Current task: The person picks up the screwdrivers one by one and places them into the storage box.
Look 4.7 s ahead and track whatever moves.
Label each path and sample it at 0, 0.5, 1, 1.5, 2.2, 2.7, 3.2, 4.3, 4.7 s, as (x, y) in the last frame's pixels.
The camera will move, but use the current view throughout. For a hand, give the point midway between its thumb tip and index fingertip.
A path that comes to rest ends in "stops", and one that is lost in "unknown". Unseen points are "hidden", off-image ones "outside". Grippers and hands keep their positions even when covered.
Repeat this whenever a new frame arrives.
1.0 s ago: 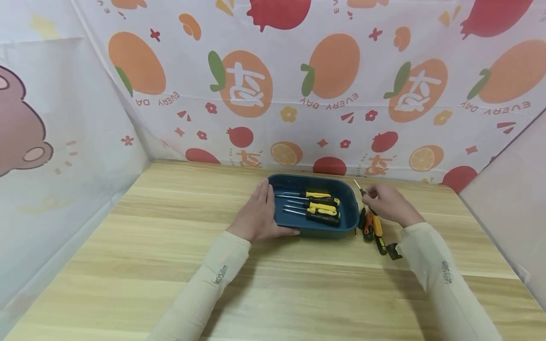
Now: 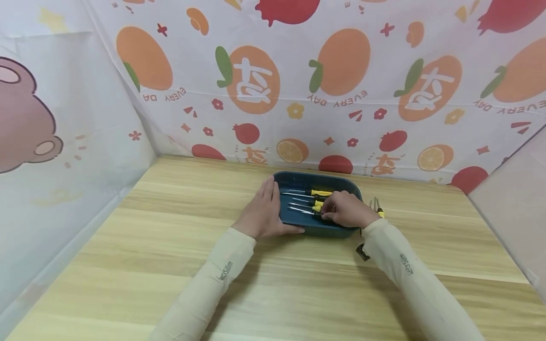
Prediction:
slim black screwdriver: (318, 213) (316, 220) (316, 221) (316, 219) (317, 221) (321, 225) stops
yellow-handled screwdriver: (381, 213) (381, 213) (381, 213) (381, 213) (381, 213) (381, 213) (381, 213) (397, 228) (398, 218)
right hand: (308, 217) (306, 223) (306, 224) (307, 224) (312, 224) (327, 206) (364, 199) (372, 227) (375, 219)

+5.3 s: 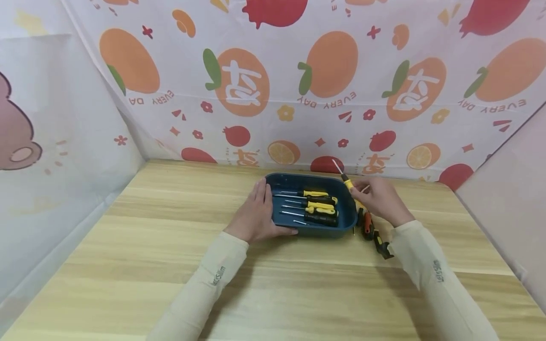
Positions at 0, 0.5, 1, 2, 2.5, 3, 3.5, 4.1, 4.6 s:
yellow-handled screwdriver: (350, 186) (319, 204) (313, 224) hidden hidden hidden hidden hidden hidden
right hand: (338, 191) (309, 207) (302, 225) (305, 227) (307, 227) (321, 202) (354, 204) (365, 235) (366, 234)

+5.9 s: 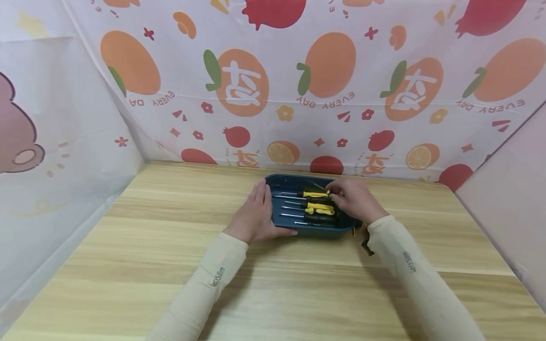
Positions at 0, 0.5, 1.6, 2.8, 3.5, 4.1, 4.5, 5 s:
black screwdriver with yellow accents: (331, 194) (320, 199) (324, 204) stops
orange and black screwdriver: hidden hidden hidden (371, 226) (373, 198) (322, 193) (316, 206) (316, 207)
right hand: (315, 194) (306, 205) (326, 192) (357, 227) (355, 197) (309, 196) (301, 208) (301, 209)

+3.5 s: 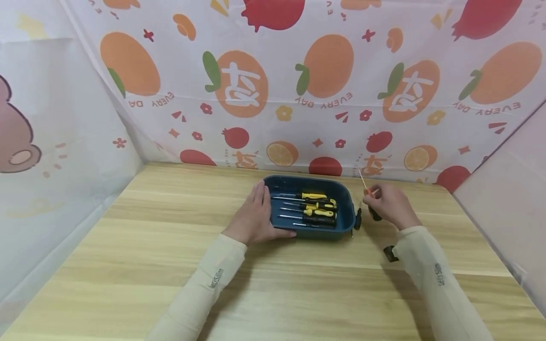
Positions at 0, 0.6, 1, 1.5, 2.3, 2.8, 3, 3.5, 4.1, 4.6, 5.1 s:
orange and black screwdriver: (370, 198) (320, 192) (314, 205) (314, 206) stops
small dark green screwdriver: (358, 218) (358, 218) (358, 218) (358, 218) (358, 218) (358, 218) (358, 216) (360, 212) (358, 186) (325, 184) (317, 199)
right hand: (352, 197) (306, 195) (299, 207) (298, 208) (316, 198) (348, 197) (348, 208) (347, 219) (345, 189) (315, 187) (305, 200)

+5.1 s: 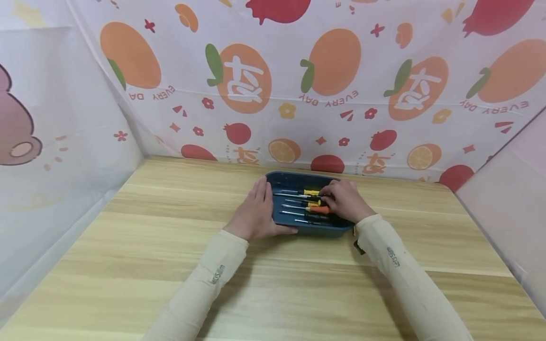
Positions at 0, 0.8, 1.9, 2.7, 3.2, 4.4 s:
small black screwdriver: (354, 229) (354, 229) (354, 229) (357, 218) (364, 215) (343, 186)
right hand: (307, 199) (312, 199) (345, 201) (343, 212) (352, 209) (333, 191)

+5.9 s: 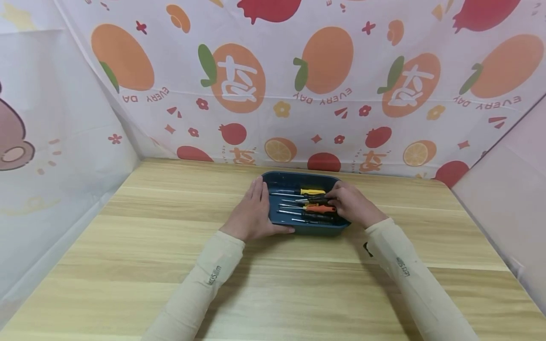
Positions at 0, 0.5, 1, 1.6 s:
left hand: (265, 206) (265, 206) (265, 203) (246, 168)
right hand: (313, 202) (313, 201) (325, 184) (348, 179)

